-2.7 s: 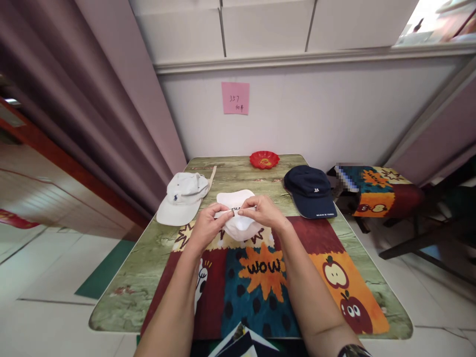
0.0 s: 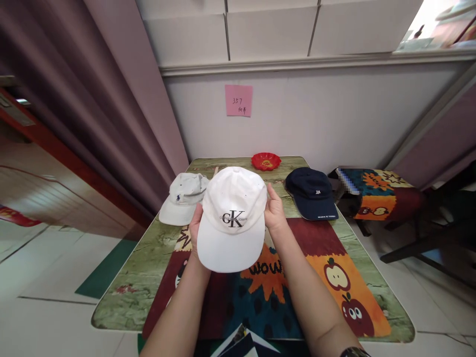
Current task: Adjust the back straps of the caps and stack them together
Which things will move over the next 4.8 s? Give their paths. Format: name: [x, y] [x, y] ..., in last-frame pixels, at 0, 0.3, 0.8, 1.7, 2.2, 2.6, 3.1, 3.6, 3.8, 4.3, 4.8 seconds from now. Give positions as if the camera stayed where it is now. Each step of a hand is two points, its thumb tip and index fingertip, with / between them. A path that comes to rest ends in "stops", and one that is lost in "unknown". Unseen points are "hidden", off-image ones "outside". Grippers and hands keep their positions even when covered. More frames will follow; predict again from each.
white cap with CK logo: [233, 213] [237, 209] [239, 206] [238, 212] [243, 210] [233, 213] [235, 219] [241, 225] stops
left hand: [201, 202]/[226, 193] [204, 201]/[232, 191] [205, 203]/[228, 190] [188, 206]/[231, 186] [210, 199]/[233, 187] [201, 202]/[222, 190] [192, 205]/[221, 189] [195, 205]/[217, 190] [200, 207]/[216, 193] [204, 207]/[219, 192] [207, 203]/[225, 192]
right hand: [266, 181]/[250, 183] [266, 186]/[244, 183] [263, 186]/[240, 183] [263, 185]/[239, 183] [269, 182]/[247, 179] [259, 182]/[244, 180] [262, 187]/[252, 182] [268, 189]/[256, 187] [275, 195]/[259, 196] [283, 200]/[249, 196] [268, 193]/[252, 191]

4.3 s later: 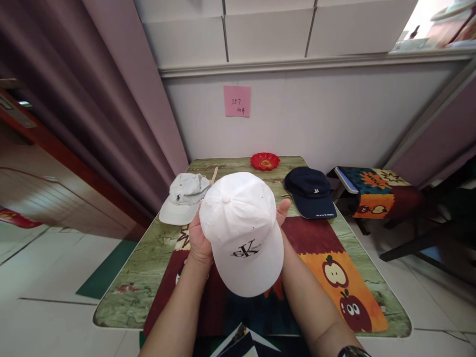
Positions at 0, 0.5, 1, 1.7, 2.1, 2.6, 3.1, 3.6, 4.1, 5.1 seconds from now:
white cap with CK logo: [241, 228] [243, 226] [249, 213] [244, 207] [246, 203] [245, 204] [232, 193] [270, 164] [310, 180] [310, 185]
left hand: [204, 206]/[219, 191] [207, 202]/[224, 192] [225, 197]/[242, 190] [221, 197]/[234, 191] [226, 201]/[237, 194] [226, 201]/[237, 196] [214, 197]/[222, 190] [221, 193]/[237, 192] [222, 196]/[236, 194] [224, 197]/[235, 195]
right hand: [282, 199]/[248, 195] [267, 192]/[251, 190] [272, 192]/[258, 187] [259, 198]/[258, 191] [260, 196]/[256, 193] [259, 197]/[257, 194] [249, 202]/[247, 195] [289, 178]/[292, 172] [328, 197]/[330, 195] [329, 203]/[346, 200]

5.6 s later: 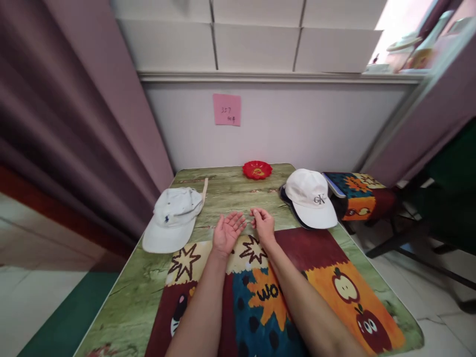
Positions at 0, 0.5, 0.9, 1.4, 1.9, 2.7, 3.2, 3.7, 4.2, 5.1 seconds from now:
pale cap with polo player logo: [173, 217] [173, 217] [177, 216] [175, 210] [231, 219] [245, 227] [239, 221] [238, 227] [242, 228] [238, 224]
left hand: [223, 215]/[235, 213] [220, 210]/[218, 208] [173, 206]/[169, 207] [159, 193]/[159, 195] unknown
right hand: [254, 210]/[250, 212] [247, 216]/[245, 218] [248, 216]/[245, 218] [246, 216]/[244, 218] [253, 211]/[234, 210] [271, 202]/[253, 198] [262, 205]/[252, 200] [261, 205]/[249, 202] [261, 204]/[245, 203] [254, 208]/[248, 202]

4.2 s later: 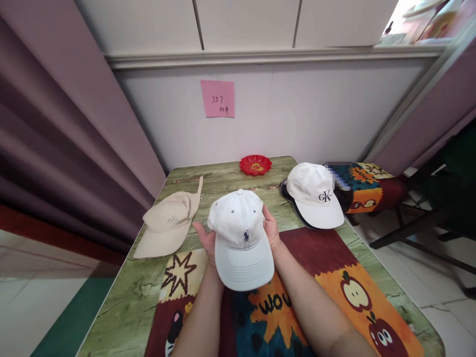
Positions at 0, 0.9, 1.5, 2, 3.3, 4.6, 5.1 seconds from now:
pale cap with polo player logo: [241, 235] [236, 231] [227, 233] [233, 215] [243, 214] stops
left hand: [197, 224]/[228, 207] [206, 210]/[214, 202] [192, 209]/[194, 205] [198, 208]/[198, 199] [227, 213]/[225, 206] [237, 216]/[238, 209] [239, 214]/[235, 206]
right hand: [261, 206]/[243, 206] [254, 210]/[247, 204] [251, 227]/[249, 223] [255, 208]/[256, 197] [258, 204]/[258, 204] [247, 208]/[246, 213] [244, 208]/[244, 219]

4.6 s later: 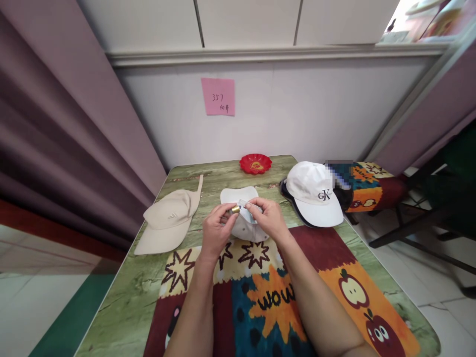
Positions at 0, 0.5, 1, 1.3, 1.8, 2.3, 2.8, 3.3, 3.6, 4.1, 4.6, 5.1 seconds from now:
left hand: [237, 213]/[237, 206] [239, 211]/[234, 203] [231, 209]/[229, 205] [231, 212]/[231, 206] [231, 209]/[230, 206] [233, 209]/[229, 207] [233, 210]/[229, 208] [236, 211]/[232, 209] [234, 210]/[231, 208] [234, 209]/[230, 207] [236, 210]/[233, 208] [232, 210]/[228, 208]

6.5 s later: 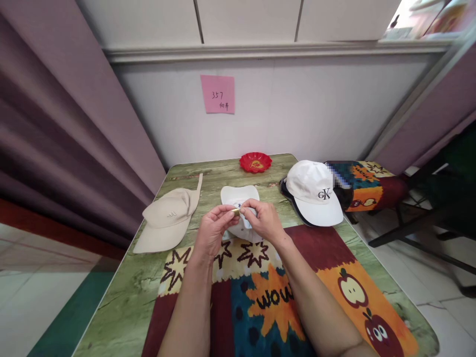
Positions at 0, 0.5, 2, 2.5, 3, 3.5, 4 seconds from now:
left hand: [236, 213]/[234, 209] [235, 212]/[231, 210] [232, 209]/[232, 212] [228, 205]/[225, 211] [226, 206]/[225, 211] [220, 206]/[217, 209] [230, 210]/[229, 210]
right hand: [243, 210]/[240, 213] [237, 216]/[233, 204] [237, 215]/[233, 209] [238, 214]/[234, 209] [238, 214]/[235, 208] [254, 218]/[253, 214] [253, 218]/[248, 209]

